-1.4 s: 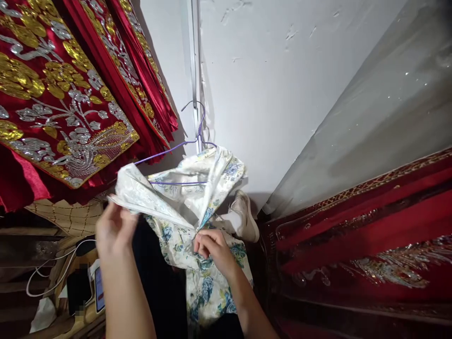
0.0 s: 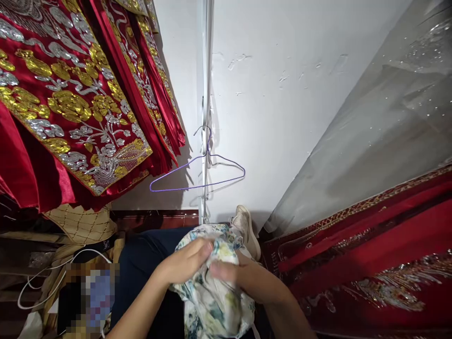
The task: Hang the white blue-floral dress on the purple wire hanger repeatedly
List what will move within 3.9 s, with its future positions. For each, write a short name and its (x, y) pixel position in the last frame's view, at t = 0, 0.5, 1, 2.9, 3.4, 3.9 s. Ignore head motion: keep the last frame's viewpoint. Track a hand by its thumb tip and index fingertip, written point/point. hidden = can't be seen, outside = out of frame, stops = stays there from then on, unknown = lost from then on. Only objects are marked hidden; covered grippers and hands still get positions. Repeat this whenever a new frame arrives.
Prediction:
white blue-floral dress: (214, 278) (212, 253) (206, 257) (219, 270) (163, 286) (204, 245)
purple wire hanger: (202, 169) (202, 169) (202, 169) (177, 185) (162, 220) (207, 176)
left hand: (212, 245)/(219, 250) (174, 248)/(175, 243) (152, 213)/(144, 216) (197, 174)/(200, 179) (166, 168)/(189, 181) (160, 225)/(169, 218)
right hand: (211, 267)/(201, 261) (244, 194)/(250, 200) (228, 198)/(226, 199) unknown

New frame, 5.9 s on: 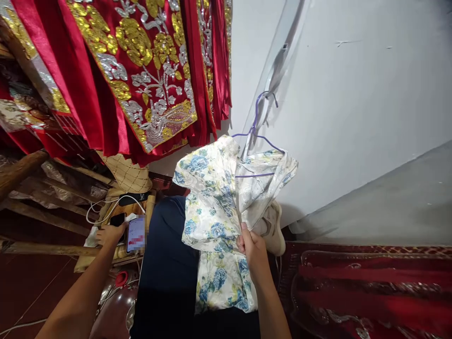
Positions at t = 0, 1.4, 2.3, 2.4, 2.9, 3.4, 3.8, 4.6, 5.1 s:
white blue-floral dress: (222, 221) (235, 223) (245, 227) (245, 226) (255, 231) (248, 230) (258, 228) (251, 229) (241, 255)
right hand: (241, 224)/(244, 247) (239, 226)/(233, 241) (278, 145)/(261, 165) (282, 150)/(265, 168) (266, 170)/(250, 188) (274, 161)/(259, 175) (270, 169)/(256, 185) (255, 266)/(259, 295) (273, 215)/(256, 208)

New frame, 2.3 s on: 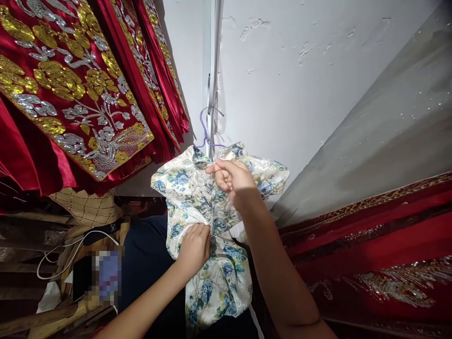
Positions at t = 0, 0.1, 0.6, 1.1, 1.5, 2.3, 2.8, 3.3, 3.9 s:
white blue-floral dress: (212, 231) (213, 230) (215, 233) (211, 234) (213, 230) (220, 230) (207, 260) (215, 259) (210, 248)
left hand: (209, 236)/(211, 241) (208, 237)/(212, 241) (221, 204)/(213, 193) (220, 202)/(219, 207) (212, 173)/(213, 171) (194, 215)/(193, 210) (195, 219)/(200, 223) unknown
right hand: (217, 154)/(209, 172) (220, 157)/(212, 175) (209, 177)/(200, 196) (217, 168)/(208, 182) (216, 175)/(208, 191) (227, 266)/(233, 293) (230, 213)/(219, 211) (231, 232)/(236, 231) (231, 183)/(236, 188)

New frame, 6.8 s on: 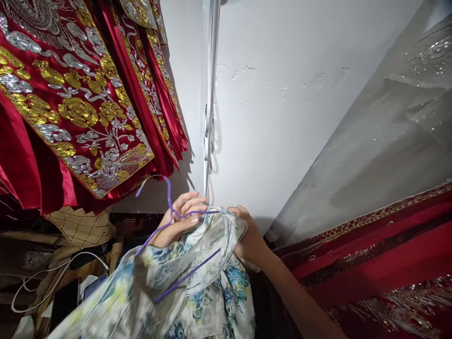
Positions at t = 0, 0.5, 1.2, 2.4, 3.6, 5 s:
white blue-floral dress: (187, 292) (198, 243) (195, 252) (195, 254) (209, 250) (205, 258)
purple wire hanger: (177, 240) (210, 172) (209, 180) stops
left hand: (196, 212)/(197, 196) (170, 227)/(168, 218) (174, 249)/(174, 244) (173, 262)/(171, 252) (209, 240)/(209, 236) (162, 216)/(163, 215)
right hand: (229, 233)/(226, 216) (243, 196)/(244, 176) (209, 246)/(210, 254) (207, 239)/(208, 247) (214, 190)/(221, 190) (215, 245)/(220, 229)

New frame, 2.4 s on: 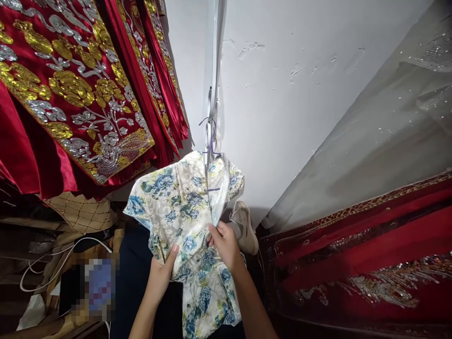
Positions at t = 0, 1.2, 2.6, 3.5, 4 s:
white blue-floral dress: (196, 240) (212, 235) (206, 244) (217, 267) (207, 251)
left hand: (176, 247)/(172, 238) (211, 227)/(211, 223) (163, 204)/(165, 203) (214, 246)/(204, 246) (155, 206)/(151, 203)
right hand: (208, 226)/(209, 234) (219, 178)/(226, 178) (217, 232)/(221, 217) unknown

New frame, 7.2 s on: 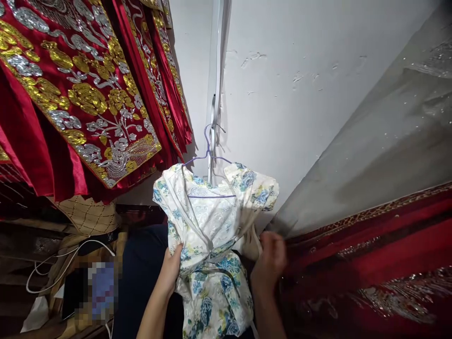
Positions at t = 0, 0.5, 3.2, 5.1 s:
white blue-floral dress: (210, 250) (203, 246) (219, 276) (228, 235)
left hand: (184, 240)/(183, 233) (189, 246)/(190, 242) (210, 251)/(220, 253) (165, 180)/(164, 183)
right hand: (267, 231)/(262, 232) (212, 235)/(208, 251) unknown

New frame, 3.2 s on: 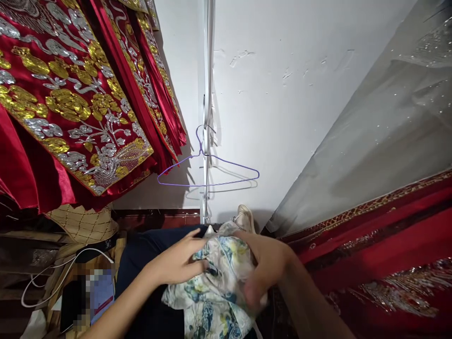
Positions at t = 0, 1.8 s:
white blue-floral dress: (215, 282) (224, 239)
left hand: (205, 256)/(215, 257) (157, 184)/(158, 188)

